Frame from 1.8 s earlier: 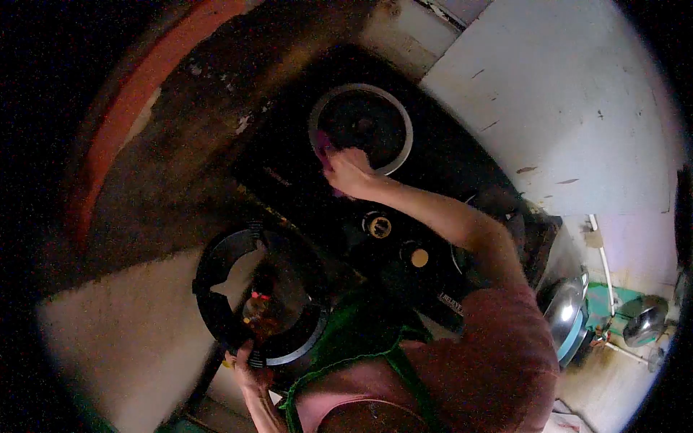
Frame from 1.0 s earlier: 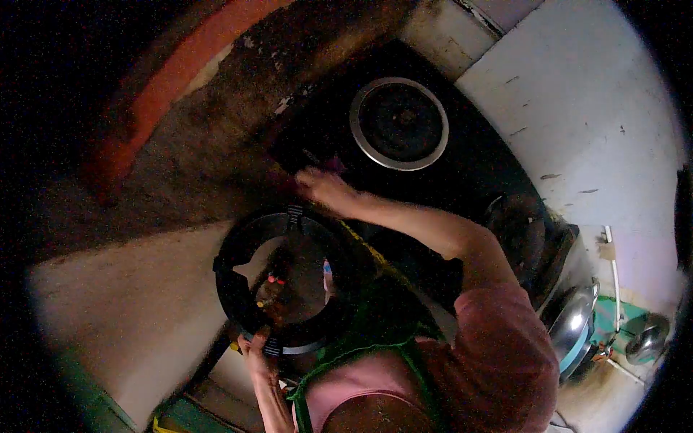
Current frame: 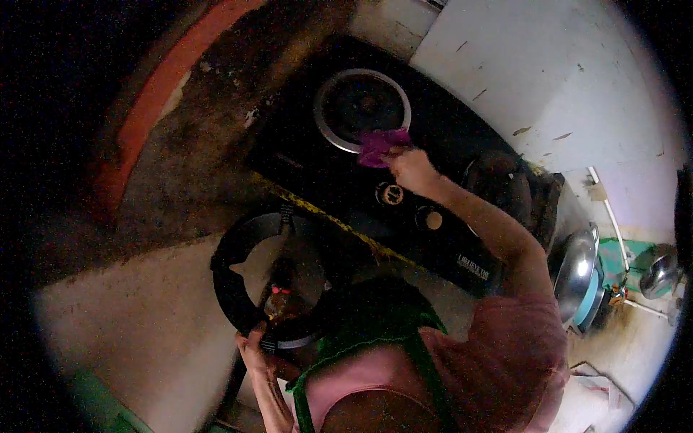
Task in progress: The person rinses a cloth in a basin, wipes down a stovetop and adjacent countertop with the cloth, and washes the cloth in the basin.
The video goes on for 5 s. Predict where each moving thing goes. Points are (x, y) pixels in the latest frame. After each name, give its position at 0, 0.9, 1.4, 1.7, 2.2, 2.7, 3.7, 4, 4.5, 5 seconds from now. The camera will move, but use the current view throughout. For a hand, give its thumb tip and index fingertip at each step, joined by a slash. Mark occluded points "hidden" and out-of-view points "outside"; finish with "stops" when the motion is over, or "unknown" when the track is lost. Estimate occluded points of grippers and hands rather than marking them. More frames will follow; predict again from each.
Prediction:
purple cloth: (381, 147) (302, 179) (441, 181) (455, 123) (428, 132) (354, 247) (348, 289) (415, 168) (433, 229) (406, 295)
black pot support ring: (278, 278) (288, 209) (350, 106) (353, 102) (350, 131) stops
left hand: (260, 327)/(249, 322) (251, 262)/(239, 252) (309, 136)/(299, 134) (326, 131)/(315, 131) (326, 133)/(330, 145) (272, 264)/(282, 264) (275, 324)/(283, 321) (286, 315)/(294, 313) (298, 323)/(307, 321) (287, 322)/(294, 320)
right hand: (399, 170)/(392, 161) (307, 195)/(301, 185) (453, 164)/(450, 154) (463, 128)/(462, 115) (430, 146)/(428, 137) (355, 238)/(342, 230) (364, 286)/(357, 277) (421, 179)/(415, 168) (431, 252)/(430, 243) (415, 290)/(412, 287)

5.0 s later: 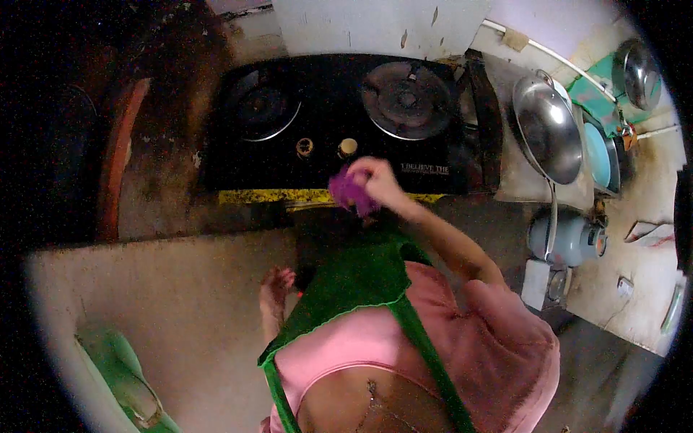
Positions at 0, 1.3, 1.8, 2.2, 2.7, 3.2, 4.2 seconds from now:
purple cloth: (351, 189) (338, 123) (335, 120) (304, 154) (325, 137) (316, 192) (420, 151)
left hand: (272, 270)/(280, 269) (274, 275)/(281, 272) (272, 281)/(282, 278) (275, 280)/(283, 278) (273, 284)/(281, 281) (272, 281)/(282, 279) (285, 267)/(294, 269)
right hand: (357, 182)/(350, 178) (338, 120)/(346, 119) (331, 113)/(338, 109) (295, 142)/(300, 135) (316, 124)/(321, 114) (303, 211)/(288, 204) (419, 160)/(413, 141)

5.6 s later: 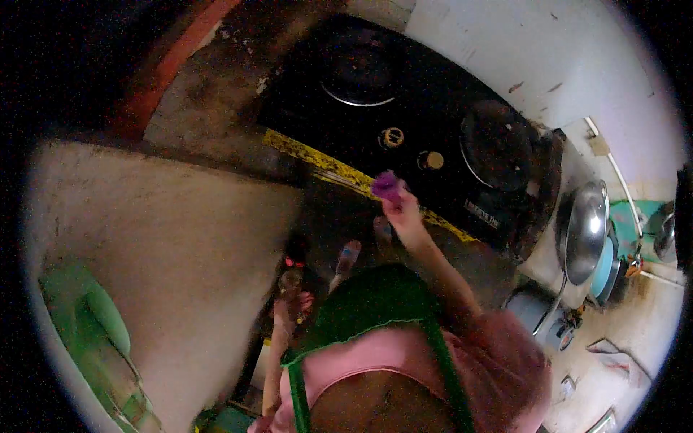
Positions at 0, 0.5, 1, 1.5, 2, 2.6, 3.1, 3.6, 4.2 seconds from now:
purple cloth: (387, 188) (252, 122) (335, 215) (376, 251) (433, 293) (412, 279) (399, 272) (548, 267) (580, 295)
steel wok: (585, 234) (585, 234) (585, 234) (585, 234) (583, 231) (565, 179) (510, 125) stops
translucent plastic counter mat: (565, 227) (565, 227) (565, 227) (565, 227) (565, 227) (565, 227) (565, 227) (565, 227) (575, 240)
left hand: (290, 290)/(299, 288) (288, 322)/(298, 319) (314, 237)/(335, 239) (378, 243)/(383, 234) (439, 277)/(437, 278) (414, 261)/(415, 263) (397, 252)/(400, 253) (579, 268)/(573, 259) (553, 274)/(550, 261)
right hand: (398, 186)/(393, 181) (265, 105)/(256, 106) (337, 223)/(335, 207) (482, 314)/(477, 309) (569, 262)/(559, 258) (570, 239)/(560, 231) (510, 178)/(500, 171) (556, 244)/(542, 231) (585, 291)/(582, 285)

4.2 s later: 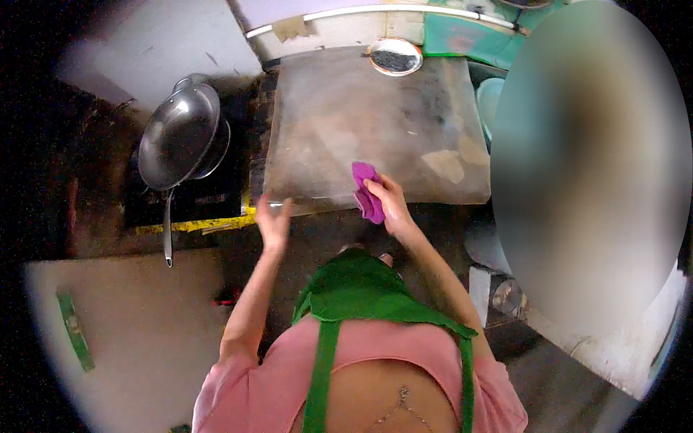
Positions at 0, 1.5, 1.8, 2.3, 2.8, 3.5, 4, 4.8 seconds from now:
purple cloth: (367, 192) (376, 106) (310, 148) (493, 122) (363, 168) (313, 160) (340, 72) (376, 125)
translucent plastic counter mat: (374, 128) (369, 139) (374, 143) (375, 143) (374, 142) (369, 139) (374, 144) (380, 141)
left hand: (290, 200)/(274, 191) (252, 165)/(258, 167) (263, 184)/(268, 190) (289, 180)/(293, 172) (330, 190)/(329, 183) (284, 195)/(289, 190) (270, 196)/(272, 201) (348, 103)/(340, 103)
right hand: (367, 180)/(360, 176) (383, 117)/(371, 106) (321, 173)/(309, 149) (492, 123)/(489, 117) (374, 192)/(368, 167) (329, 172)/(318, 158) (343, 84)/(345, 69) (381, 134)/(374, 126)

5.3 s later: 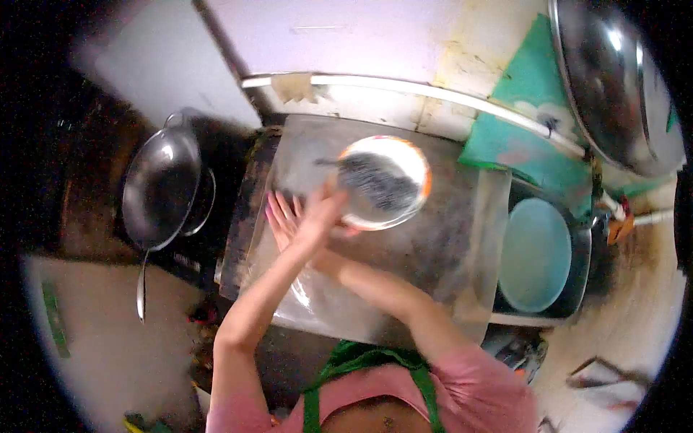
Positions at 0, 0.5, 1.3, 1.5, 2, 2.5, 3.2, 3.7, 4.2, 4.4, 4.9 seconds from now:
purple cloth: (271, 210) (451, 167) hidden hidden hidden hidden (535, 273) (523, 247) (515, 249) (523, 244) (516, 248)
small bowl with steel scourer: (381, 183) (320, 189) (344, 170) stops
green floral plastic sheet: (531, 124) (531, 124) (556, 147) (574, 163) (584, 168) (585, 170) (577, 166) (593, 164) stops
left hand: (341, 197)/(334, 186) (302, 210)/(306, 206) (483, 153)/(475, 145) (492, 175)/(483, 165) (489, 180)/(482, 171) (487, 183)/(483, 182) (489, 194)/(486, 198) (518, 238)/(524, 245) (510, 245)/(512, 250) (521, 236)/(527, 247) (504, 243)/(514, 246)
right hand: (271, 235)/(265, 210) (445, 183)/(457, 166) (435, 190)/(434, 178) (499, 177)/(504, 162) (578, 229)/(583, 222) (580, 298)/(582, 298) (535, 275)/(530, 264) (528, 248)/(527, 245) (524, 237)/(524, 238) (515, 246)/(512, 246) (519, 255)/(517, 258)

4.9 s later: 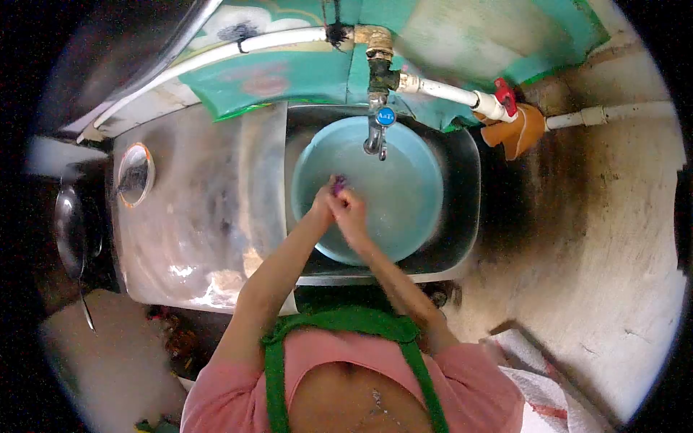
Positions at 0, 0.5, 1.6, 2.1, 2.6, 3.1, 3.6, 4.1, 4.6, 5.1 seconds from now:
purple cloth: (339, 186) (344, 191) (341, 198) (348, 192) (352, 193) (340, 198) (336, 197) (332, 197) (336, 193) (344, 194)
right hand: (329, 198)/(333, 202) (343, 189)/(348, 187) (349, 182)/(357, 176) (360, 167)/(368, 169) (356, 162)/(364, 168) (344, 168)/(349, 174) (323, 186)/(326, 189) (331, 194)/(336, 189) (344, 179)/(345, 178) (373, 164)/(378, 164)

